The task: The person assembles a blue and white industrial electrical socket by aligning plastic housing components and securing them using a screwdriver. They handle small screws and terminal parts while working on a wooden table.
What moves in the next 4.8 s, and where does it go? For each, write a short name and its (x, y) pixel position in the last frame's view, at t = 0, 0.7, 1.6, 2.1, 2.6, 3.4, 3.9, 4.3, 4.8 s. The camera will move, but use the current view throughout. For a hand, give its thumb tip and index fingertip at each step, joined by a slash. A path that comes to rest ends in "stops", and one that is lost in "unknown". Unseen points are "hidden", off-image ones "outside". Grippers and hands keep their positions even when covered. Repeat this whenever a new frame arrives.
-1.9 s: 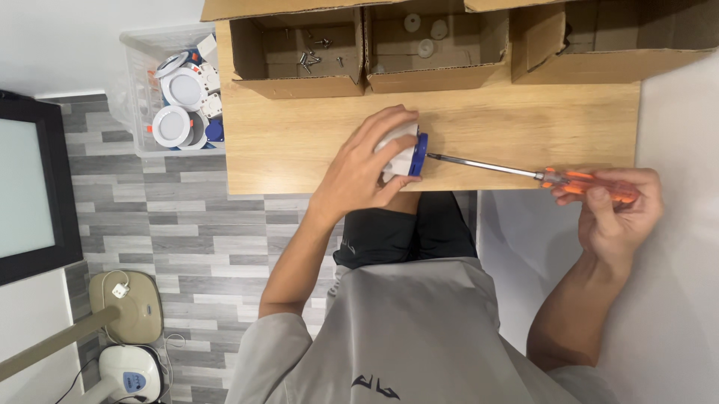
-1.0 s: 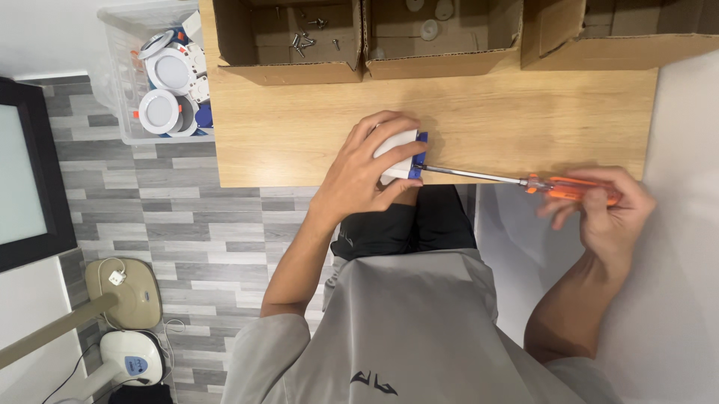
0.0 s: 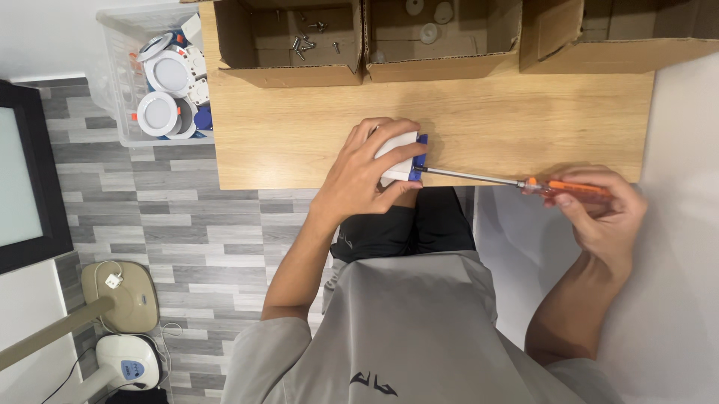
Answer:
left hand: (422, 179)/(424, 150) (422, 180)/(425, 151) (422, 179)/(423, 149) (423, 179)/(424, 149) (422, 177)/(423, 150) (409, 170)/(422, 148) stops
right hand: (559, 194)/(569, 179) (557, 195)/(576, 180) (573, 180)/(559, 183) (555, 199)/(570, 185) (554, 190)/(564, 181) (558, 196)/(577, 189) (554, 194)/(564, 185) (567, 183)/(565, 179) (578, 183)/(569, 173)

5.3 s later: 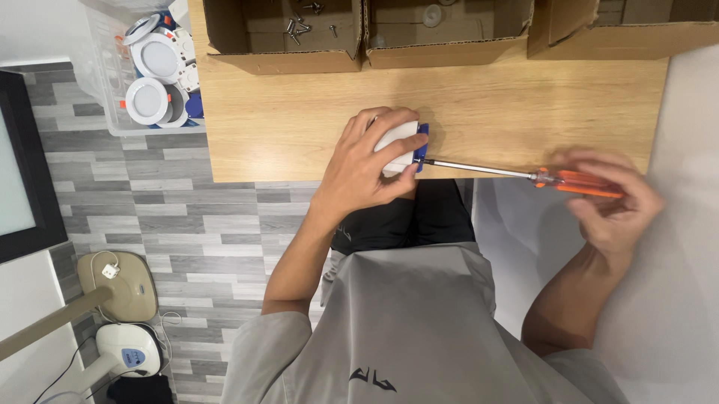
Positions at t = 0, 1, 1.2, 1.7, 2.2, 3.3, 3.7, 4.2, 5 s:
orange-handled screwdriver: (530, 176) (536, 178) (542, 178) (563, 173) (559, 169) (539, 178) (532, 179) (526, 183) (521, 184)
small silver screw: (418, 160) (423, 159) (430, 157) (346, 51) hidden hidden hidden hidden hidden
left hand: (416, 160)/(422, 141) (425, 157)/(424, 142) (428, 153)/(425, 154) (346, 60)/(336, 55) (397, 128)/(382, 113) (428, 163)/(413, 153) (423, 161)/(423, 147) (417, 162)/(429, 149) (419, 160)/(431, 148)
right hand: (572, 186)/(580, 170) (568, 195)/(587, 195) (574, 194)/(591, 194) (590, 195)/(609, 199) (590, 195)/(613, 193) (601, 190)/(612, 180) (594, 190)/(606, 182) (580, 192)/(579, 179) (571, 184)/(567, 180)

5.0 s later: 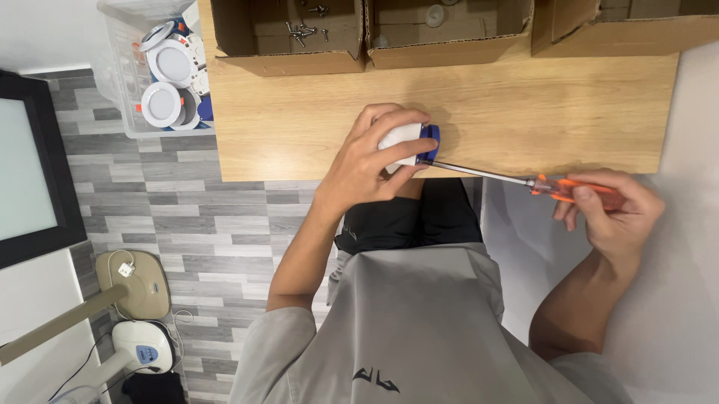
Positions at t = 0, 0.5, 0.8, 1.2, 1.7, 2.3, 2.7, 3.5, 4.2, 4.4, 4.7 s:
orange-handled screwdriver: (527, 183) (529, 180) (527, 181) (529, 178) (527, 181) (528, 182) (533, 177) (530, 177) (534, 173) stops
right hand: (578, 183)/(574, 179) (584, 200)/(579, 172) (578, 184)/(574, 176) (584, 202)/(585, 175) (571, 194)/(581, 174) (576, 180)/(583, 170) (566, 206)/(594, 169) (590, 171)/(576, 167) (600, 177)/(590, 157) (584, 176)/(591, 167) (575, 191)/(606, 176)

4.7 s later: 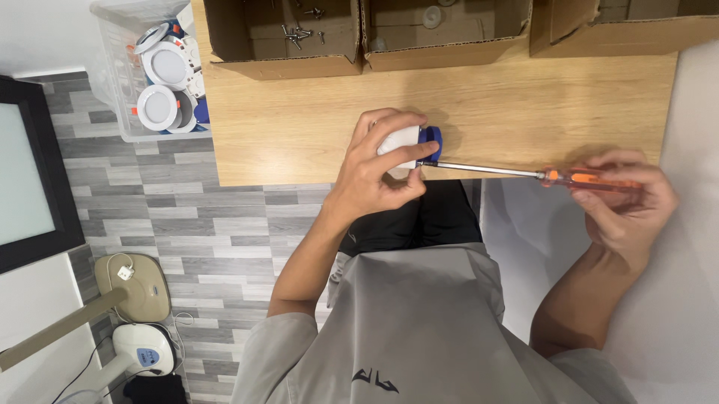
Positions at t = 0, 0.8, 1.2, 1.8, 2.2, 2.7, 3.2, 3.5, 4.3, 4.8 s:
orange-handled screwdriver: (537, 175) (536, 182) (542, 185) (549, 192) (559, 187) (574, 188) (576, 169) (559, 183) (543, 185) (540, 185)
small silver screw: (419, 163) (419, 163) (419, 163) (430, 171) (326, 42) hidden hidden hidden hidden hidden
left hand: (417, 160)/(435, 148) (419, 161)/(435, 150) (422, 161)/(434, 150) (427, 167)/(427, 168) (323, 50)/(316, 47) (397, 137)/(381, 103) (434, 176)/(417, 135) (434, 181)/(413, 155) (428, 179)/(431, 161) (426, 178)/(435, 161)
right hand: (574, 192)/(605, 177) (582, 199)/(591, 191) (588, 206)/(598, 202) (595, 214)/(605, 215) (602, 213)/(613, 217) (612, 216)/(631, 213) (644, 194)/(647, 180) (638, 196)/(634, 184) (620, 191)/(619, 183) (610, 173)/(601, 191)

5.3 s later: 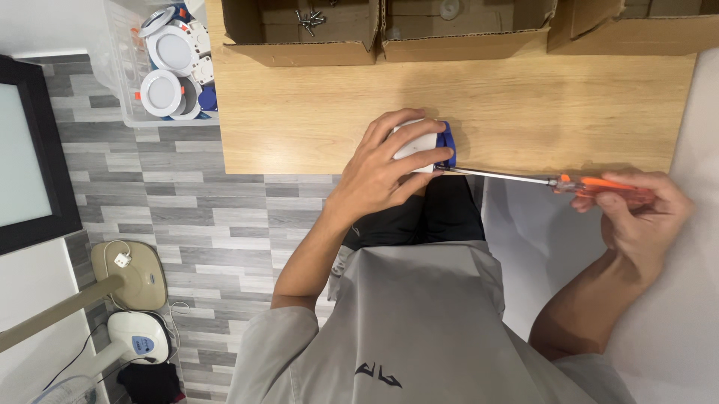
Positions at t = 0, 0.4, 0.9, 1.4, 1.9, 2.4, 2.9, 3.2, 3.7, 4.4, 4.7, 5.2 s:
right hand: (601, 194)/(611, 180) (589, 202)/(595, 176) (600, 193)/(607, 188) (603, 183)/(593, 177) (618, 188)/(592, 172) (588, 196)/(607, 186) (592, 188)/(596, 181) (602, 199)/(597, 176) (584, 189)/(600, 183) (594, 186)/(604, 179) (584, 200)/(612, 185) (592, 185)/(603, 173)

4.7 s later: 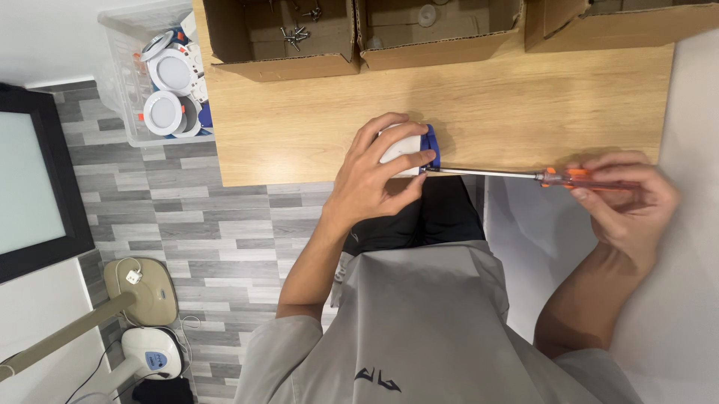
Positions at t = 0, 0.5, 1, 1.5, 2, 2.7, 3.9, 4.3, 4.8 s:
blue and white industrial socket: (409, 149) (408, 149) (407, 148) (408, 148) (407, 149) (407, 153) (427, 141) (423, 125) (424, 126)
orange-handled screwdriver: (536, 176) (533, 180) (533, 176) (536, 177) (541, 178) (574, 163) (538, 109) stops
left hand: (423, 170)/(432, 156) (416, 168)/(430, 159) (414, 168)/(431, 159) (417, 169)/(430, 159) (421, 167)/(430, 158) (403, 137)/(398, 132) (456, 170)/(448, 110) (450, 154)/(426, 91) (450, 150)/(429, 93)
right hand: (571, 194)/(597, 177) (578, 178)/(589, 166) (600, 163)/(584, 161) (569, 192)/(588, 185) (573, 195)/(595, 200) (601, 183)/(627, 193) (507, 162)/(513, 152) (486, 141)/(493, 128) (511, 166)/(518, 151)

